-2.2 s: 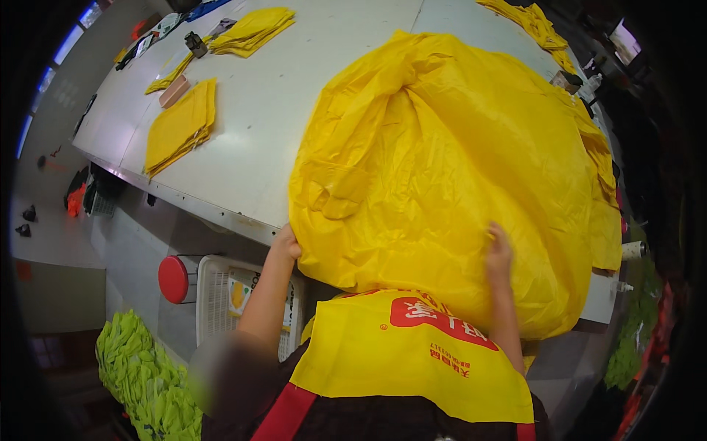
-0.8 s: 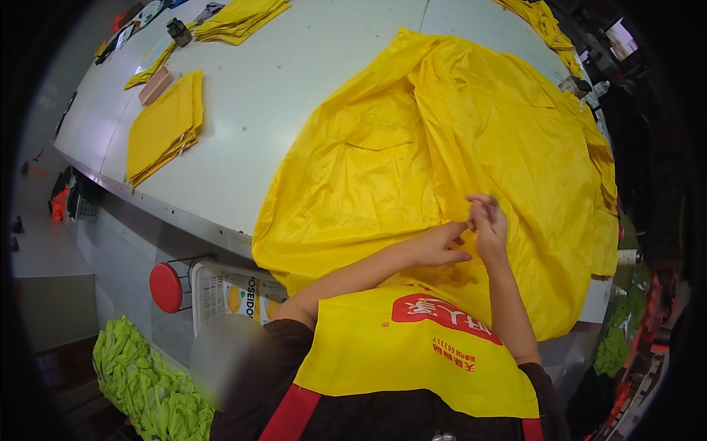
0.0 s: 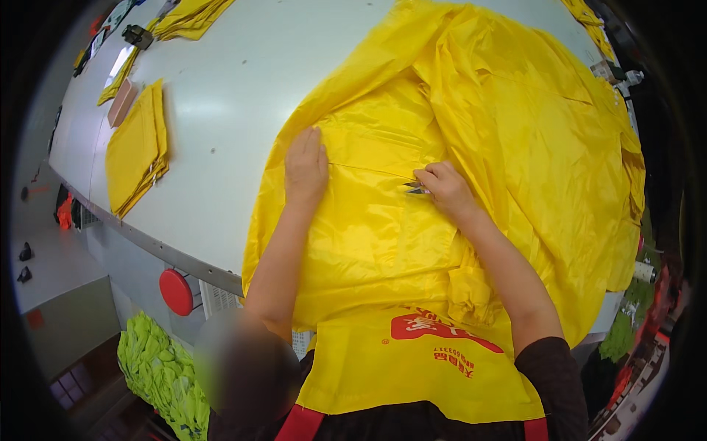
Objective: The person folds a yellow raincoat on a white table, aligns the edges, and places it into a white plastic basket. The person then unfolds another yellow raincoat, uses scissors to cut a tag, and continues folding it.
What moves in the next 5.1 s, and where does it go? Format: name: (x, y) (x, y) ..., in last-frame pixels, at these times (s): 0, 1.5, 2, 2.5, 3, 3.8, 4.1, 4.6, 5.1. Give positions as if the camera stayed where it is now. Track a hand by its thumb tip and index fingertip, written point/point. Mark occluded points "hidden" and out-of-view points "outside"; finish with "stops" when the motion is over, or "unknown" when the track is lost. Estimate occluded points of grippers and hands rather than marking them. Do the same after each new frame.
yellow raincoat: (442, 165) (461, 177) (495, 236) (522, 294) (509, 305) (516, 347) (516, 347) (516, 351) (517, 341)
small thread snips: (420, 187) hidden (514, 271) (535, 288) (475, 295) (526, 313) (517, 333) (514, 349) (516, 327)
left hand: (322, 148)/(316, 131) (305, 132)/(303, 133) (439, 266)/(435, 242) (456, 299)/(462, 286) (410, 285)/(441, 275) (474, 352)/(473, 339) (476, 350)/(480, 333) (477, 346)/(480, 334) (467, 340)/(476, 330)
right hand: (425, 185)/(420, 175) (429, 232)/(427, 227) (501, 273)/(504, 263) (510, 304)/(510, 288) (467, 310)/(464, 300) (506, 324)/(504, 312) (492, 351)/(502, 327) (496, 349)/(500, 350) (512, 337)/(519, 321)

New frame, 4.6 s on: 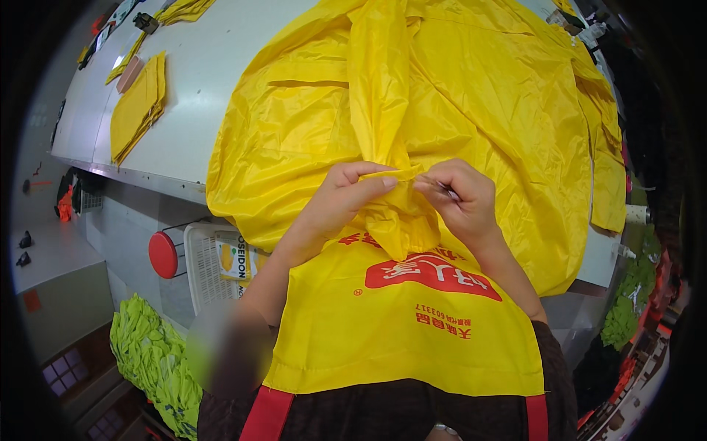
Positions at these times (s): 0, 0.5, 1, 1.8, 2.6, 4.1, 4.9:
yellow raincoat: (403, 127) (409, 130) (409, 130) (408, 130) (409, 128) (371, 146) (428, 139)
small thread snips: (442, 187) (447, 176) (425, 181) (439, 165) (343, 221) (367, 201) hidden
left hand: (391, 181)/(401, 179) (383, 181)/(396, 178) (388, 182)/(402, 181) (358, 177)/(374, 160) (326, 140)/(318, 146) (211, 235)/(219, 228) (385, 180)/(386, 160)
right hand: (420, 190)/(421, 184) (445, 188)/(449, 170) (424, 195)/(433, 173) (414, 171)/(422, 162) (363, 216)/(358, 213) (355, 210)/(347, 205) (566, 257)/(565, 257)

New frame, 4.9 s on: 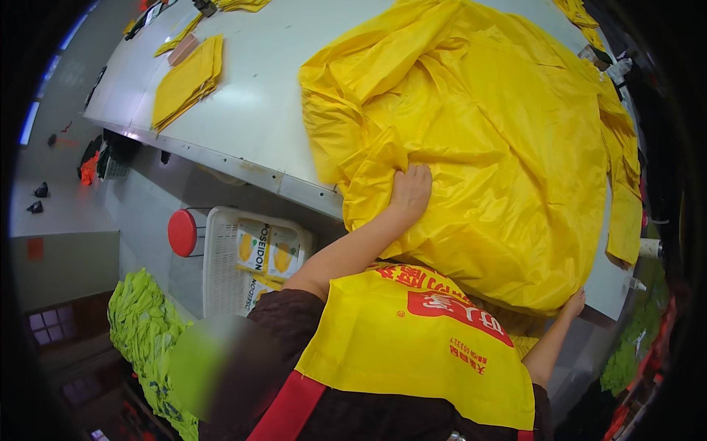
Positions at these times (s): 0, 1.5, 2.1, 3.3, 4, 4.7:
yellow raincoat: (464, 154) (467, 128) (463, 172) (446, 133) (472, 149) (478, 152)
small thread snips: hidden hidden hidden (499, 222) (519, 212) (528, 220)
left hand: (422, 185)/(426, 166) (429, 125)/(420, 124) (343, 130)/(328, 116) (457, 169)/(460, 147) (484, 207)/(473, 214) (488, 195)/(488, 211)
right hand: (581, 284)/(580, 285) (525, 200)/(525, 207) (581, 287)/(574, 290) (486, 216)/(497, 202) (506, 210)/(502, 220) (509, 224)/(505, 221)

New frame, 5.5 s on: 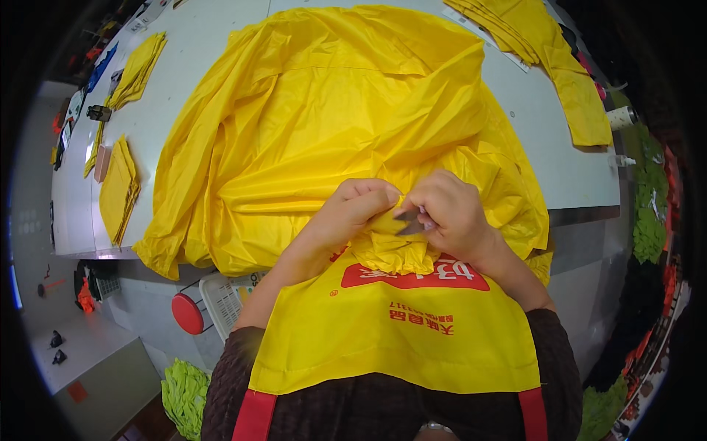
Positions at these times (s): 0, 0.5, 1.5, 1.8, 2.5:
small thread snips: (413, 222) (432, 202) (441, 192) (438, 195) (387, 158)
left hand: (387, 192)/(398, 203) (389, 193)/(396, 205) (389, 200)/(403, 205) (365, 177)/(382, 186) (324, 140)/(306, 156)
right hand: (413, 212)/(414, 205) (433, 219)/(440, 193) (433, 207)/(440, 187) (417, 209)/(415, 191) (394, 178)/(398, 161)

